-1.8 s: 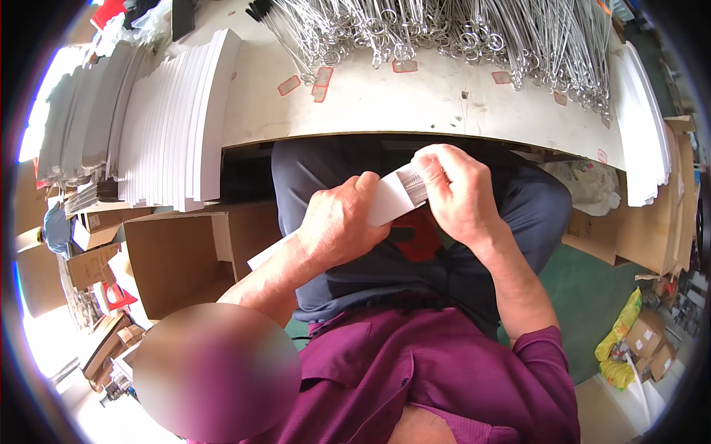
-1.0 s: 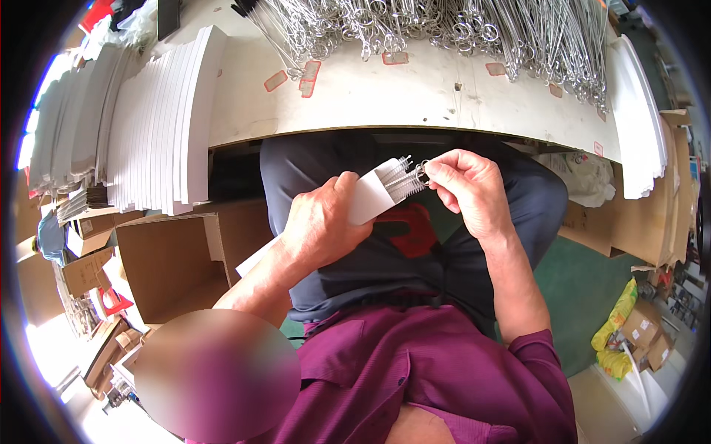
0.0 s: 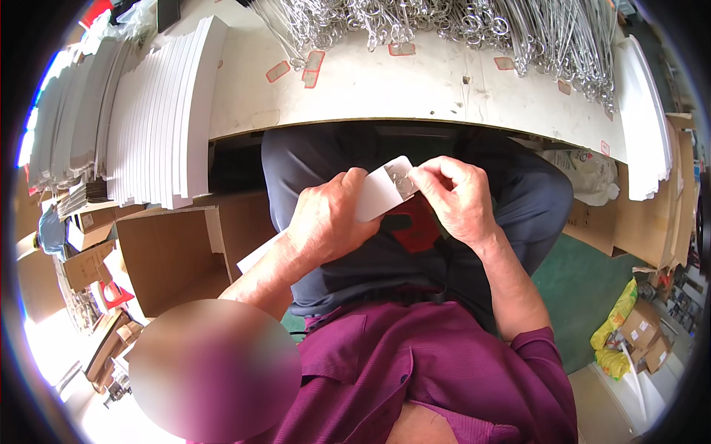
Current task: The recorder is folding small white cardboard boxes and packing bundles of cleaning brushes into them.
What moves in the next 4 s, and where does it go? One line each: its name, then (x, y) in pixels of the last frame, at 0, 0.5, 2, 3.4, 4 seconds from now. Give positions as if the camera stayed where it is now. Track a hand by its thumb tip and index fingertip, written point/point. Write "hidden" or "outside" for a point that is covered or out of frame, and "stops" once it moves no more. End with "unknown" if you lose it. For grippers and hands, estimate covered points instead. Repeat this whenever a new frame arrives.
long white cardboard box: (329, 220) (329, 222) (354, 216) stops
left hand: (372, 214)/(361, 183) (376, 216)/(365, 184) (385, 217)/(386, 163) (387, 213)/(383, 168) (387, 209)/(374, 166)
right hand: (411, 177)/(416, 178) (405, 187)/(411, 176) (408, 188)/(401, 181) (400, 194)/(390, 177) (377, 181)/(375, 175)

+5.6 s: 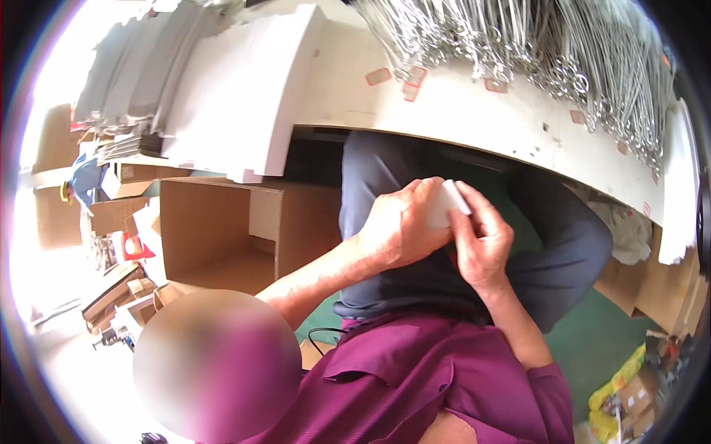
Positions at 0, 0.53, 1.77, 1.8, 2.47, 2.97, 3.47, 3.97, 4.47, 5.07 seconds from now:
long white cardboard box: (420, 220) (317, 136) (298, 84) stops
long white cardboard box: hidden hidden hidden hidden (666, 179) (676, 182) (463, 167) (456, 155) (457, 151) (442, 139)
left hand: (445, 225)/(434, 190) (337, 128)/(324, 121) (379, 97)/(369, 75) (388, 97)/(380, 75) (413, 102)/(399, 74) (412, 105)/(402, 79) (495, 235)/(529, 189) (489, 187)/(512, 145) (484, 178)/(504, 132) (482, 167)/(505, 129)
right hand: (452, 209)/(460, 184) (518, 134)/(519, 129) (665, 225)/(677, 214) (666, 229)/(678, 217) (668, 228)/(678, 216) (677, 226)/(687, 221) (552, 237)/(561, 195) (532, 205)/(543, 163) (541, 178)/(552, 153) (525, 181)/(540, 161)

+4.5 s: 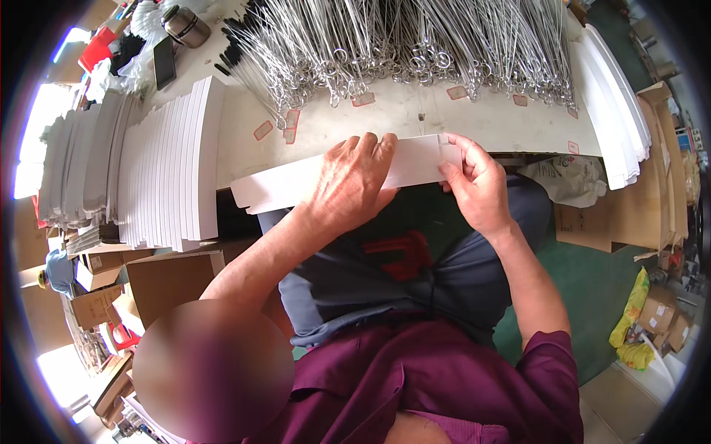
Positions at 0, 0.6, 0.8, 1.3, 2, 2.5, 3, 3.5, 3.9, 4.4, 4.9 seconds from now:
long white cardboard box: (350, 170) (334, 164) (333, 163) (339, 162) (348, 158) (349, 154) (350, 141) (353, 138) (356, 142) (363, 140) (347, 211)
left hand: (385, 185)/(387, 137) (382, 175)/(388, 134) (379, 176)/(387, 134) (379, 177)/(387, 137) (388, 171)/(389, 128) (379, 168)/(372, 121) (368, 160)/(353, 115) (369, 150)/(355, 114) (378, 175)/(355, 122) (310, 180)/(285, 139) (359, 232)/(349, 192)
right hand: (440, 166)/(444, 138) (424, 174)/(436, 150) (429, 166)/(429, 155) (439, 149)/(425, 159) (415, 165)/(408, 124) (403, 160)/(396, 118) (410, 149)/(401, 112) (415, 143)/(400, 114) (392, 163)/(381, 119) (430, 156)/(435, 106) (430, 181)/(414, 163)

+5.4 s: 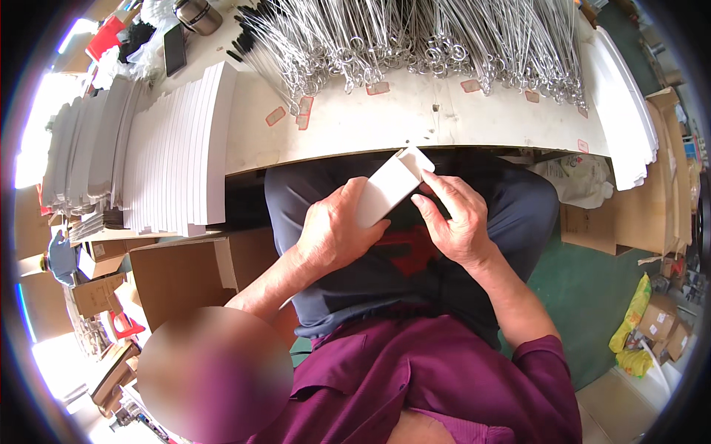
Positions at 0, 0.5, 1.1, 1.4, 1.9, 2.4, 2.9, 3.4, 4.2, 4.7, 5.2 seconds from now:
long white cardboard box: (350, 222) (347, 243) (343, 249) (344, 250) (352, 248) (354, 246) (349, 246) (354, 243) (260, 173) (250, 157) (250, 157)
left hand: (380, 225)/(364, 187) (391, 233)/(381, 183) (385, 232)/(380, 202) (387, 231)/(375, 195) (388, 233)/(372, 190) (388, 236)/(375, 211) (384, 234)/(370, 203) (384, 231)/(374, 201) (280, 180)/(246, 168) (280, 127)/(254, 137) (304, 110)/(288, 116)
right hand: (417, 197)/(423, 174) (399, 212)/(398, 210) (393, 213)/(392, 201) (390, 214)/(389, 196) (383, 209)/(388, 208) (391, 202)/(394, 212) (376, 226)/(377, 200) (380, 221)/(376, 200) (429, 151)/(425, 143) (392, 154)/(392, 147) (388, 151)/(387, 146)

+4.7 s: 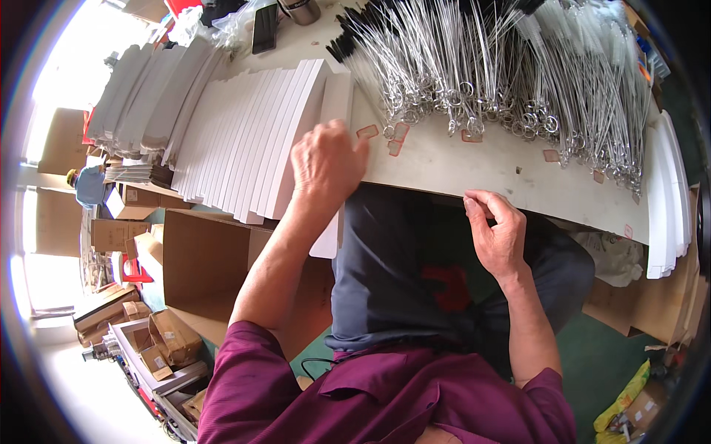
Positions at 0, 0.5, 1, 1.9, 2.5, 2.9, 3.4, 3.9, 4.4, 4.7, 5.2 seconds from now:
ring of black-bristled wire brushes: hidden hidden (352, 82) (353, 74) (357, 81) (393, 69) (519, 111) (554, 149) (583, 158) (581, 168) (605, 179)
left hand: (367, 142)/(338, 143) (395, 132)/(377, 133) (384, 128)/(373, 129) (360, 98)/(354, 84) (374, 130)/(367, 96) (382, 158)/(382, 141) (430, 192)/(445, 189) (465, 204)/(469, 209) (496, 233)/(500, 242) (496, 236)/(503, 246) (534, 194)/(530, 186)
right hand: (470, 201)/(471, 194) (466, 196)/(466, 191) (456, 194)/(455, 191) (428, 176)/(425, 183) (377, 85)/(358, 107) (391, 84)/(376, 85) (503, 118)/(491, 113) (543, 144)/(533, 148) (575, 166)/(557, 155) (582, 174)/(565, 161) (602, 180)/(589, 174)

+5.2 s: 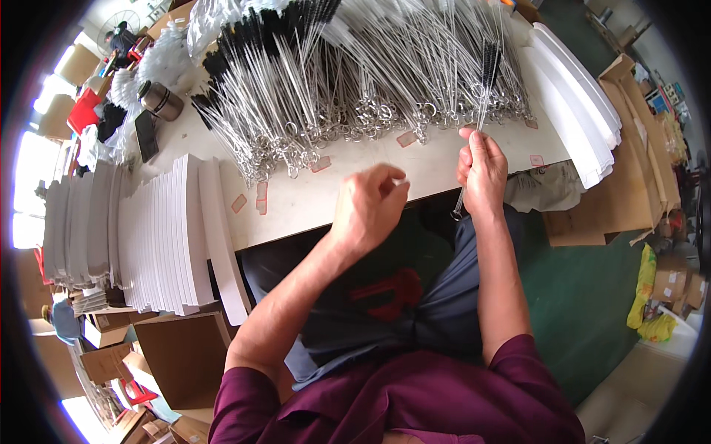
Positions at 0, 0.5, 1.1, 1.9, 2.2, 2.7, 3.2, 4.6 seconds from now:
ring of black-bristled wire brushes: (480, 128) (474, 124) (474, 124) (475, 123) (488, 96) (497, 95) (494, 91) (447, 66)
ring of white-bristled wire brushes: hidden hidden hidden (445, 59) (441, 58) (435, 61) (439, 64) (317, 25)
left hand: (403, 185)/(398, 179) (417, 129)/(404, 131) (439, 126)/(425, 114) (439, 115)/(430, 116) (434, 99)/(425, 99) (417, 114)/(411, 118) (440, 124)/(431, 118) outside
right hand: (476, 131)/(461, 133) (470, 136)/(454, 145) (470, 136)/(453, 143) (468, 137)/(453, 144) (483, 107)/(464, 114) (487, 101)/(483, 103) (480, 106)/(478, 122) (444, 60)/(430, 75)

